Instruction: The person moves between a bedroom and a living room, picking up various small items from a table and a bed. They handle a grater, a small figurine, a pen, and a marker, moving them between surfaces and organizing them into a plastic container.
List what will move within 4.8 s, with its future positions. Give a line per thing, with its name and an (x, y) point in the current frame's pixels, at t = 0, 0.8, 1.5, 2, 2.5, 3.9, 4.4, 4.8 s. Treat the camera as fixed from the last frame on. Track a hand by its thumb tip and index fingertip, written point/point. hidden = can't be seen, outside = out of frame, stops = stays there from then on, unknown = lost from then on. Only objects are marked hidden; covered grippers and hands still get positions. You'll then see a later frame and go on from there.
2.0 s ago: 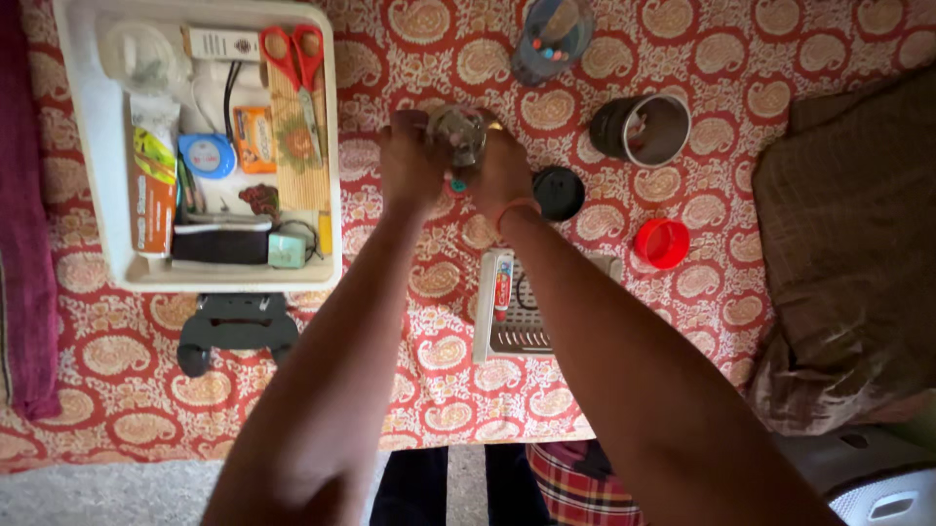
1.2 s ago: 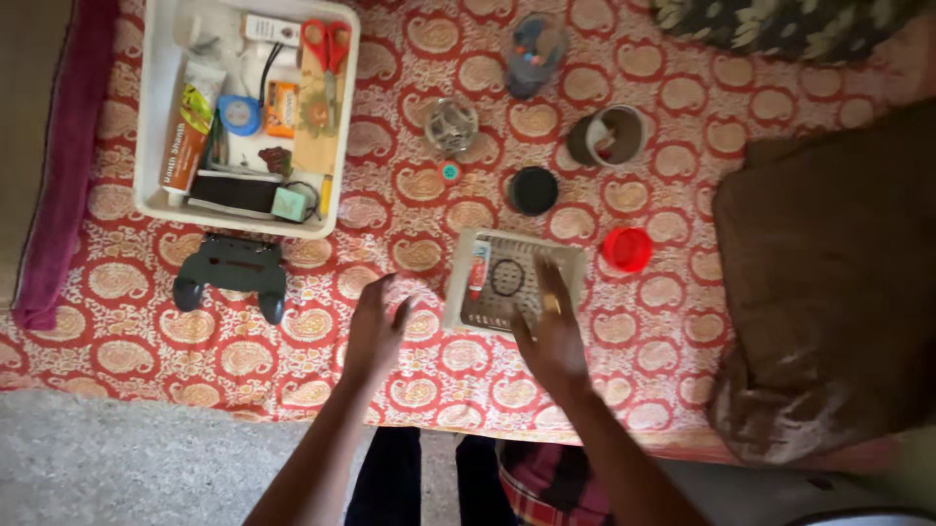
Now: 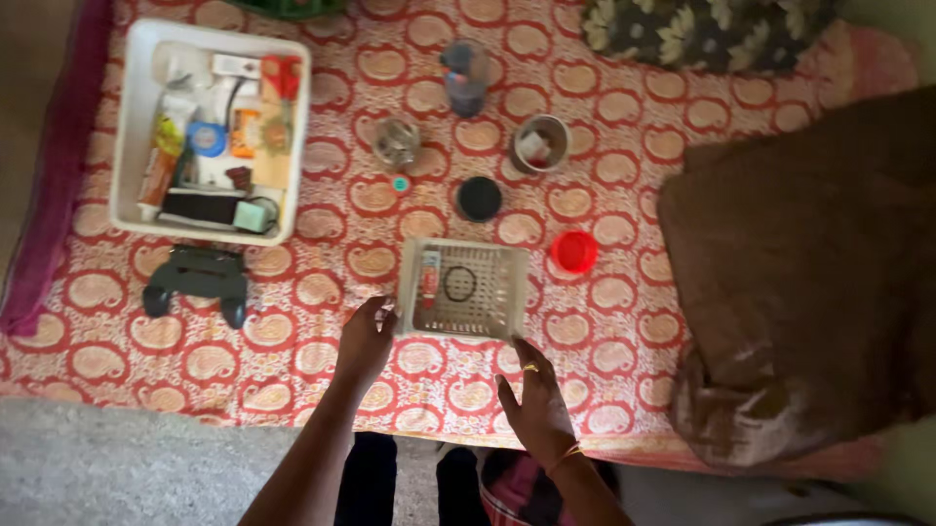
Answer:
small pink spool with teal center: (401, 184) (405, 186) (387, 223) (456, 277) (472, 325) (324, 277) (222, 174) (223, 167)
left hand: (394, 310)/(389, 296) (417, 198)/(394, 184) (394, 234)/(374, 211) (429, 265)/(429, 247) (467, 322)/(469, 316) (315, 274)/(320, 268) (180, 212)/(137, 180) (216, 219)/(159, 179)
right hand: (501, 376)/(520, 341) (404, 295)/(416, 273) (400, 230)/(406, 228) (465, 275)/(467, 285) (481, 325)/(479, 323) (321, 293)/(328, 269) (230, 188)/(232, 165) (227, 185)/(237, 167)

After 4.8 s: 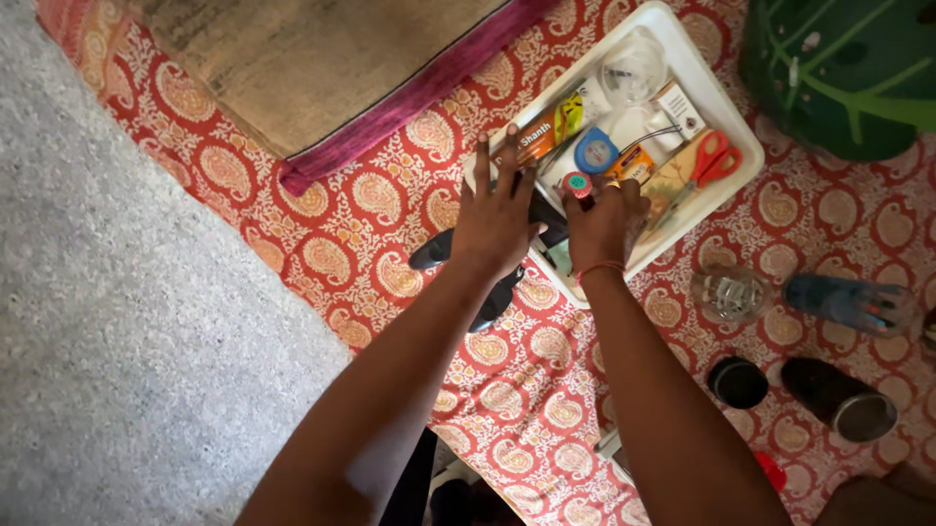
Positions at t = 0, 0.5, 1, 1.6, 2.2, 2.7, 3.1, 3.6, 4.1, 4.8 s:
left hand: (542, 233)/(531, 160) (544, 233)/(534, 158) (550, 228)/(535, 145) (512, 379)/(491, 312) (597, 493)/(563, 407) outside/(431, 433) outside outside outside unknown
right hand: (563, 198)/(585, 190) (568, 185)/(603, 174) (552, 314)/(592, 289) (592, 451)/(630, 426) outside outside outside outside unknown

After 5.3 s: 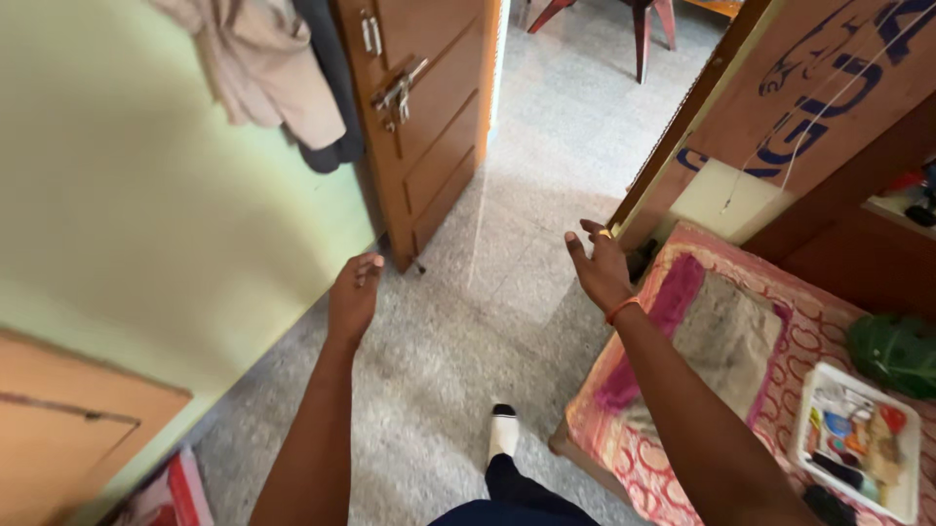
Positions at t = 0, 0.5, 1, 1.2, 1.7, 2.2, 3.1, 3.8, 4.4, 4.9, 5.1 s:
left hand: (379, 261)/(378, 255) (442, 153)/(442, 144) (503, 69)/(499, 76) (515, 38)/(512, 40) outside outside outside outside outside outside outside
right hand: (567, 234)/(583, 221) (592, 114)/(604, 110) (619, 50)/(632, 55) (628, 23)/(643, 30) outside outside outside outside outside outside outside

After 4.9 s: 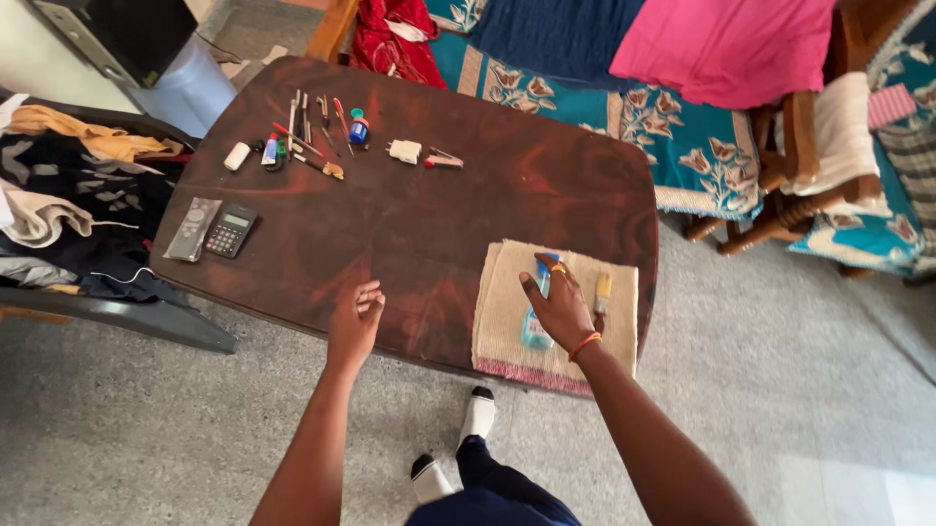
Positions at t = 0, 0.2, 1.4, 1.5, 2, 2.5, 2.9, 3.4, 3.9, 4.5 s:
left hand: (380, 296)/(376, 284) (378, 267)/(373, 256) (360, 198)/(358, 191) (352, 194)/(352, 188) (339, 203)/(337, 195) (347, 214)/(337, 199) (329, 234)/(304, 196) (343, 243)/(308, 196) (342, 219)/(305, 190) (329, 208)/(301, 187)
right hand: (524, 275)/(540, 256) (524, 238)/(539, 222) (482, 168)/(501, 160) (469, 163)/(489, 157) (444, 175)/(466, 166) (439, 220)/(460, 210) (427, 233)/(448, 197) (434, 251)/(451, 205) (434, 249)/(450, 203) (432, 244)/(448, 201)

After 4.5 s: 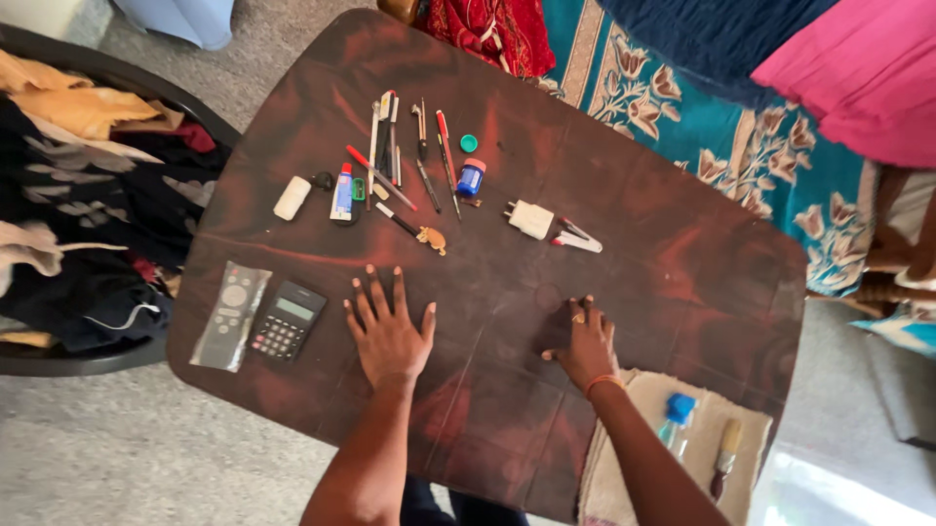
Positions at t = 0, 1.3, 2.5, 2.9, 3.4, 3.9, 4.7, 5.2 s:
small tan animal figurine: (431, 238) (431, 238) (443, 241) (436, 254) stops
right hand: (546, 355)/(575, 298) (535, 331)/(572, 281) (443, 248)/(452, 236) (440, 262)/(439, 242) (443, 262)/(443, 253) (441, 263)/(440, 248) (439, 263)/(437, 257) (442, 268)/(437, 248)

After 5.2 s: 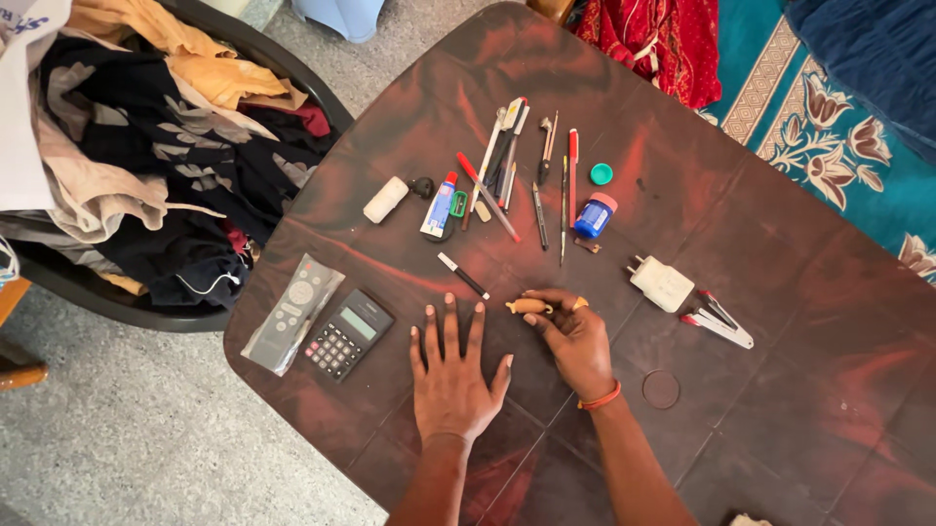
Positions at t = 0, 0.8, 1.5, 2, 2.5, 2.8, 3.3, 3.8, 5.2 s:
small tan animal figurine: (528, 305) (524, 307) (513, 314) (497, 320) (489, 329) (484, 334) (481, 339) stops
black marker with white cap: (464, 276) (464, 276) (464, 276) (464, 276) (464, 276) (464, 276) (444, 281) (482, 276) (644, 345)
left hand: (507, 356)/(477, 303) (508, 356)/(476, 302) (507, 355)/(476, 303) (504, 358)/(477, 302) (498, 353)/(475, 303) (488, 348)/(473, 319) (493, 349)/(469, 331) stops
right hand: (531, 319)/(530, 293) (530, 316)/(530, 297) (515, 327)/(525, 307) (499, 336)/(513, 317) (494, 346)/(504, 327) (501, 343)/(498, 334) (475, 282)/(486, 272) (493, 275)/(511, 272) (640, 339)/(643, 339)

